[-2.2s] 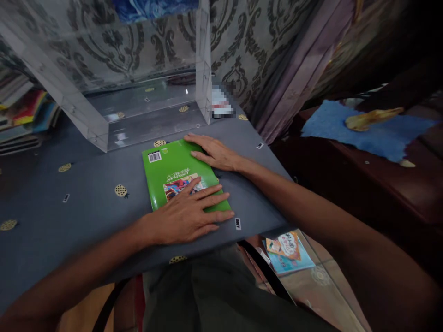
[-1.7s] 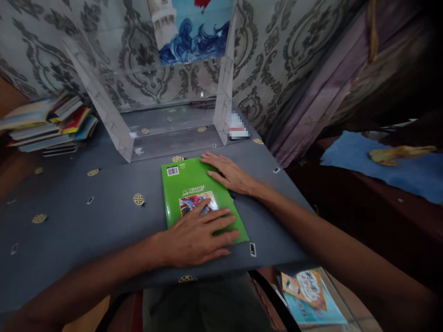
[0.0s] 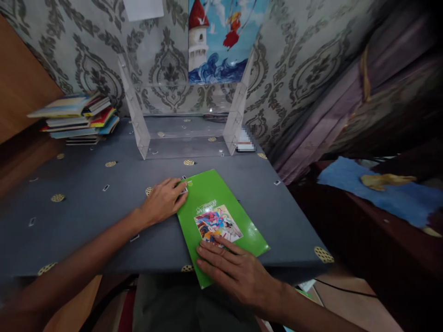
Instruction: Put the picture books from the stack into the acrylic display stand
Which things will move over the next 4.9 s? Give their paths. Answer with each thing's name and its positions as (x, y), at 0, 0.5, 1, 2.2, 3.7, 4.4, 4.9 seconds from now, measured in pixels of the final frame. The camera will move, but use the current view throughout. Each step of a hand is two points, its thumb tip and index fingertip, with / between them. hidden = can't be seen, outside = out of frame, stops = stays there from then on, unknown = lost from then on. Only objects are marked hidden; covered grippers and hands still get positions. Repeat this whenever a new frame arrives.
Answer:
green Journey to the West picture book: (217, 219) (223, 203) (214, 157) (199, 188) (199, 194) stops
left hand: (186, 192)/(188, 186) (198, 227)/(207, 196) (182, 160)/(189, 166) (183, 176)/(180, 178) (175, 169)/(178, 166) (187, 170)/(193, 167) (206, 167)/(214, 165)
right hand: (215, 272)/(196, 265) (230, 243)/(209, 220) (245, 147)/(263, 117) (214, 178)/(218, 189) (211, 165)/(203, 161) (216, 157)/(207, 157) (217, 152)/(208, 157)

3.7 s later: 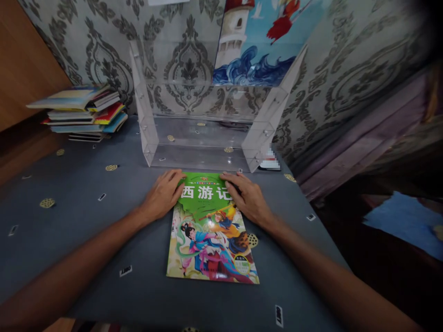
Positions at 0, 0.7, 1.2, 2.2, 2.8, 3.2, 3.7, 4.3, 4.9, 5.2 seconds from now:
left hand: (182, 184)/(187, 179) (197, 188)/(204, 184) (220, 186)/(230, 184) (228, 227)/(243, 233) (239, 277)/(254, 277) (238, 283)/(257, 281) (238, 284)/(254, 281) (239, 285)/(254, 282) (231, 249)/(246, 252) (231, 249)/(245, 254)
right hand: (227, 184)/(217, 177) (235, 176)/(223, 174) (238, 172)/(225, 175) (237, 174)/(224, 176) (235, 175)/(224, 177) (233, 178)/(223, 177) (227, 188)/(216, 182) (240, 221)/(227, 209) outside/(181, 331) outside/(170, 307)

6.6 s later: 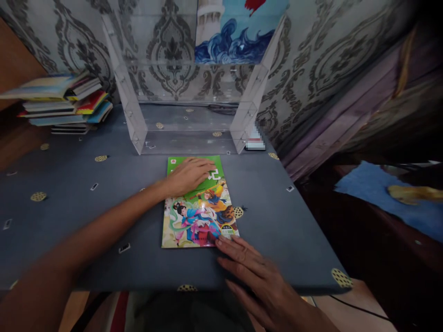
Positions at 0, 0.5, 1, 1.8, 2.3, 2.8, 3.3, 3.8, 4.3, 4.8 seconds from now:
left hand: (208, 175)/(216, 170) (189, 163)/(200, 160) (176, 162)/(180, 158) (173, 160)/(176, 157) (173, 154)/(174, 157) (178, 156)/(183, 157) (174, 151)/(185, 153) (175, 149)/(191, 155) (173, 149)/(192, 157) (184, 159)/(178, 154)
right hand: (232, 276)/(215, 264) (219, 226)/(206, 208) (205, 168)/(201, 158) (207, 169)/(204, 158) (208, 168)/(206, 158) (210, 166)/(214, 148) (221, 150)/(215, 155) (233, 140)/(220, 147) (228, 145)/(215, 148) (237, 145)/(211, 147)

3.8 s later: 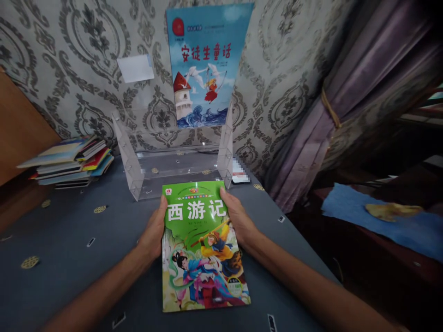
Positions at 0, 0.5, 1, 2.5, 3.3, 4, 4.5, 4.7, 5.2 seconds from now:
green Journey to the West picture book: (201, 241) (198, 241) (198, 241) (182, 269) (180, 271) (198, 246) (199, 241) (200, 240) (200, 244)
left hand: (168, 196)/(183, 198) (167, 196)/(184, 200) (177, 203)/(172, 198) (218, 236)/(214, 225) (216, 229)/(214, 224) (215, 243)/(217, 229) (233, 303)/(230, 263) (232, 320)/(237, 280) (231, 316)/(231, 287)
right hand: (215, 185)/(207, 190) (212, 188)/(203, 191) (220, 186)/(200, 190) (231, 200)/(221, 220) (229, 203)/(223, 221) (220, 200)/(222, 207) (222, 203)/(216, 204) (221, 204)/(217, 203) (220, 231)/(214, 219)

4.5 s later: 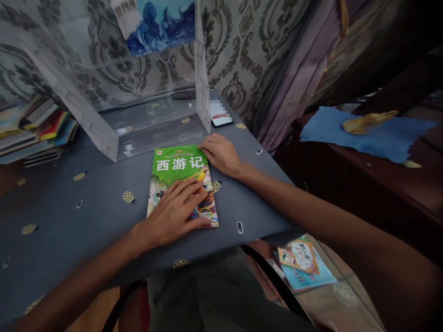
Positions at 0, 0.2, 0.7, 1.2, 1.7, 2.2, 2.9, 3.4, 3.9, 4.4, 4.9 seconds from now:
left hand: (210, 220)/(208, 194) (210, 230)/(214, 204) (208, 228)/(210, 210) (204, 229)/(209, 213) (196, 190)/(204, 178) (201, 152)/(207, 145) (193, 151)/(197, 144) (171, 157)/(180, 148) (157, 166)/(156, 155) (157, 159)/(159, 163) (134, 146)/(146, 154)
right hand: (202, 147)/(197, 150) (201, 149)/(198, 149) (200, 172)/(195, 163) (207, 223)/(199, 194) (208, 232)/(198, 194) (213, 232)/(200, 193) (219, 221)/(199, 188) (186, 167)/(182, 152) (182, 156)/(186, 142) (185, 154)/(188, 141) (185, 139)/(181, 143)

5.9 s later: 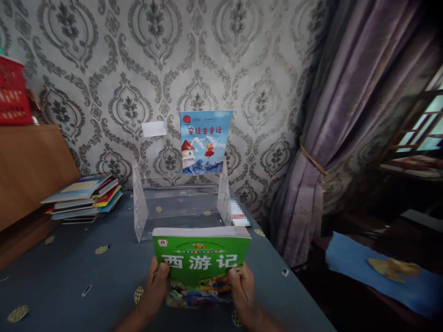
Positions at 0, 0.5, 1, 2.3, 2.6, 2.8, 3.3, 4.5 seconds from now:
green Journey to the West picture book: (200, 272) (200, 269) (198, 260) (197, 230) (201, 213) (209, 191) (211, 152) (202, 160)
left hand: (167, 258)/(169, 260) (166, 255)/(173, 255) (174, 266)/(186, 253) (181, 234)/(185, 229) (182, 221)/(179, 221) (185, 200)/(183, 195) (194, 160)/(190, 146) (189, 166)/(186, 153)
right hand: (229, 263)/(215, 260) (231, 259)/(212, 252) (225, 246)/(212, 253) (222, 227)/(217, 234) (226, 215)/(219, 214) (236, 196)/(227, 195) (234, 152)/(225, 152) (219, 157)/(216, 160)

